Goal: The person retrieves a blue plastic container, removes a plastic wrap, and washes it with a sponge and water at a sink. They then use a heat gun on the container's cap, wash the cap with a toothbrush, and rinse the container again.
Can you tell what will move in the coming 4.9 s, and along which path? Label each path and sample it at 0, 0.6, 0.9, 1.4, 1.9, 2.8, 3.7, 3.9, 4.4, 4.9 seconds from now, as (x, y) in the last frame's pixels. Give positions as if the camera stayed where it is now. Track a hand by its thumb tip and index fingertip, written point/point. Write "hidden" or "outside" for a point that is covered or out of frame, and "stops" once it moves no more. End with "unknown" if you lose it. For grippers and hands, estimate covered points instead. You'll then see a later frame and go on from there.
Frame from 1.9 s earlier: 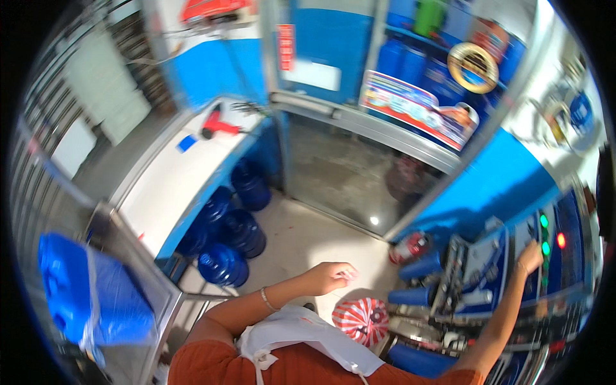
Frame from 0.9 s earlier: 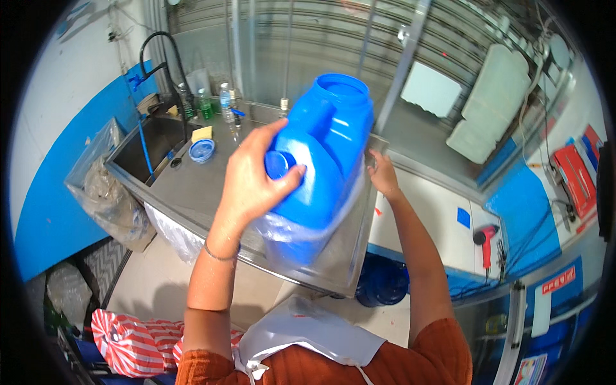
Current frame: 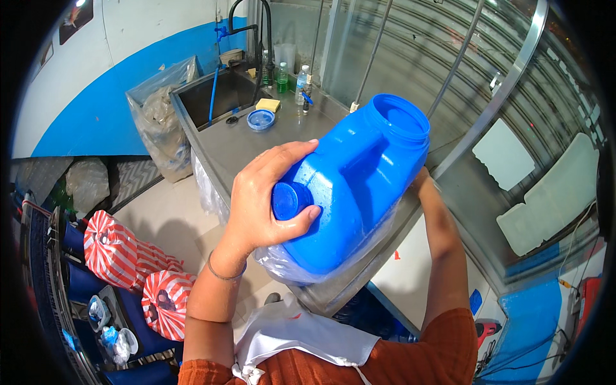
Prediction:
round blue lid: (261, 119) (261, 119) (261, 119) (261, 119) (258, 117) (353, 178) hidden hidden (346, 173) (346, 173)
left hand: (313, 214)/(313, 149) (319, 214)/(311, 143) (308, 234)/(281, 159) (189, 276)/(191, 265) (179, 246)/(183, 236) (194, 184)/(201, 177) (139, 169)/(142, 166) (140, 162)/(144, 159) (149, 140)/(153, 138) (165, 127)/(172, 125)
right hand: (407, 235)/(403, 217) (418, 160)/(418, 150) (414, 301)/(420, 290) (202, 210)/(198, 202) (256, 137)/(257, 123) (345, 175)/(359, 168) (166, 132)/(165, 127) (169, 127)/(168, 123) (168, 120)/(168, 116) (190, 130)/(197, 126)

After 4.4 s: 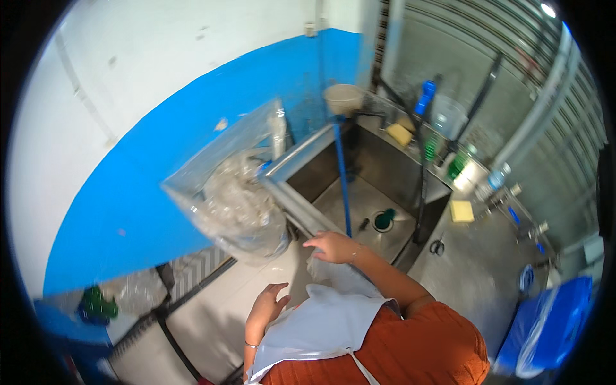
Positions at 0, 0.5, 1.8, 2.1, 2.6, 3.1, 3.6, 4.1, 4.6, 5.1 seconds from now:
left hand: (290, 298)/(287, 286) (302, 263)/(309, 252) (281, 262)/(279, 246) (250, 253)/(251, 240) (255, 245)/(259, 239) (258, 238)/(263, 230) (262, 275)/(266, 267) (293, 287)/(295, 281) (293, 288)/(295, 282) (287, 284)/(288, 276)
right hand: (315, 256)/(306, 245) (368, 268)/(372, 256) (344, 250)/(340, 224) (313, 240)/(308, 215) (309, 213)/(309, 198) (290, 253)/(289, 250) (298, 262)/(300, 259) (314, 238)/(316, 229) (319, 235)/(320, 225) (336, 232)/(339, 224)

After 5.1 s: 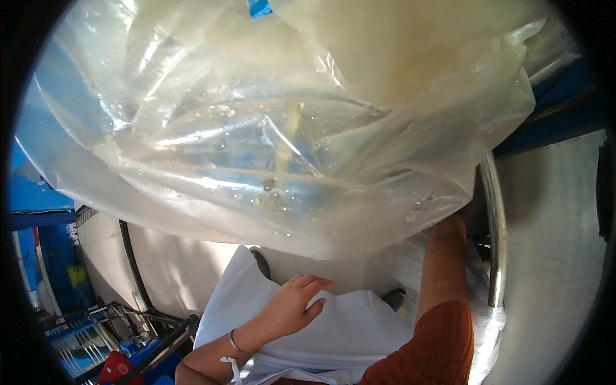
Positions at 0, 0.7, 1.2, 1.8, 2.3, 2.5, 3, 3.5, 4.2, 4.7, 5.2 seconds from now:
blue plastic seal scrap: (564, 149) (564, 149) (564, 149) (564, 149) (564, 149) (564, 149) (544, 154) (526, 88) outside hidden hidden
left hand: (321, 302)/(333, 283) (295, 343)/(297, 323) unknown
right hand: (439, 195)/(449, 185) (325, 323)/(339, 299) unknown

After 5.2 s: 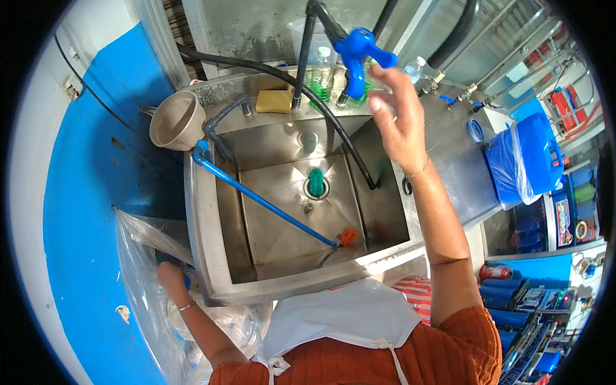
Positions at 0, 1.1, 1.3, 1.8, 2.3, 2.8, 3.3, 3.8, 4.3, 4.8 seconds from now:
aluminium-framed glass door: (553, 221) (553, 221) (553, 221) (553, 221) (553, 221) (559, 202) (557, 206) (565, 241) (558, 250) (552, 255)
left hand: (175, 267)/(169, 269) (462, 263)/(462, 253) (478, 255)/(478, 247) (512, 235)/(513, 234) (520, 212)/(518, 208) (518, 211)/(514, 206) (544, 188)/(545, 175) (555, 233)/(551, 229) (553, 251)/(554, 258) (538, 228)/(537, 232)
right hand: (367, 102)/(376, 65) (474, 279)/(476, 269) (489, 261)/(492, 250) (518, 218)/(519, 209) (533, 189)/(535, 184) (540, 185)/(543, 183) (538, 204)/(541, 201) (518, 219)/(520, 214) (546, 245)/(549, 242) (543, 256)/(546, 260)

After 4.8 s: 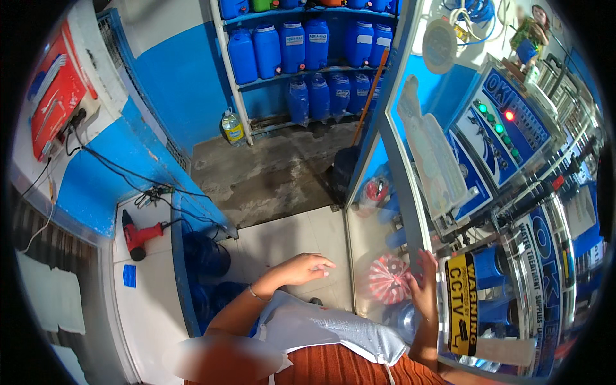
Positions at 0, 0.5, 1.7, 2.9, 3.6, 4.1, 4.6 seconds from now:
aluminium-framed glass door: (414, 207) (339, 208) stops
left hand: (327, 274)/(336, 266) (268, 180)/(275, 174) (287, 106)/(289, 105) (332, 60)/(331, 61) (356, 79)/(352, 81) (359, 88)/(355, 89) (358, 99)/(355, 102)
right hand: (406, 276)/(419, 252) (343, 181)/(352, 157) (318, 106)/(317, 100) (356, 97)/(357, 94) (363, 97)/(358, 95) (361, 85)/(361, 82) (362, 84)/(363, 83)

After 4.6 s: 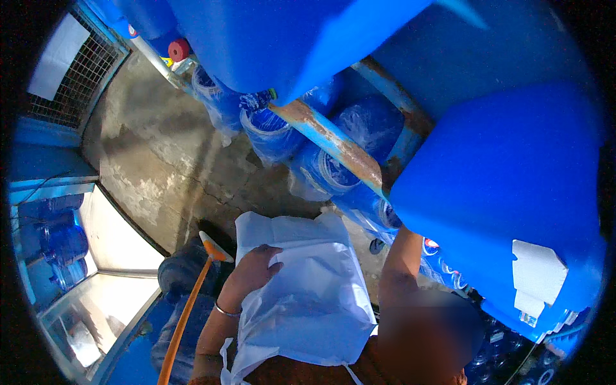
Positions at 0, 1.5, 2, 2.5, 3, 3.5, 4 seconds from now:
blue container in a clear plastic bag: (371, 212) (334, 232) (282, 221) (188, 151) (180, 110) (196, 96) (179, 76)
left hand: (281, 265)/(280, 251) (248, 311)/(243, 302) (231, 317)/(225, 306) (166, 283)/(160, 269) (97, 215)/(98, 210) (82, 152)/(85, 145) (83, 122)/(88, 114)
right hand: (409, 188)/(416, 186) (341, 234)/(340, 233) (288, 221)/(288, 219) (187, 145)/(189, 145) (178, 98)/(178, 102) (210, 64)/(211, 68) (167, 85)/(183, 76)

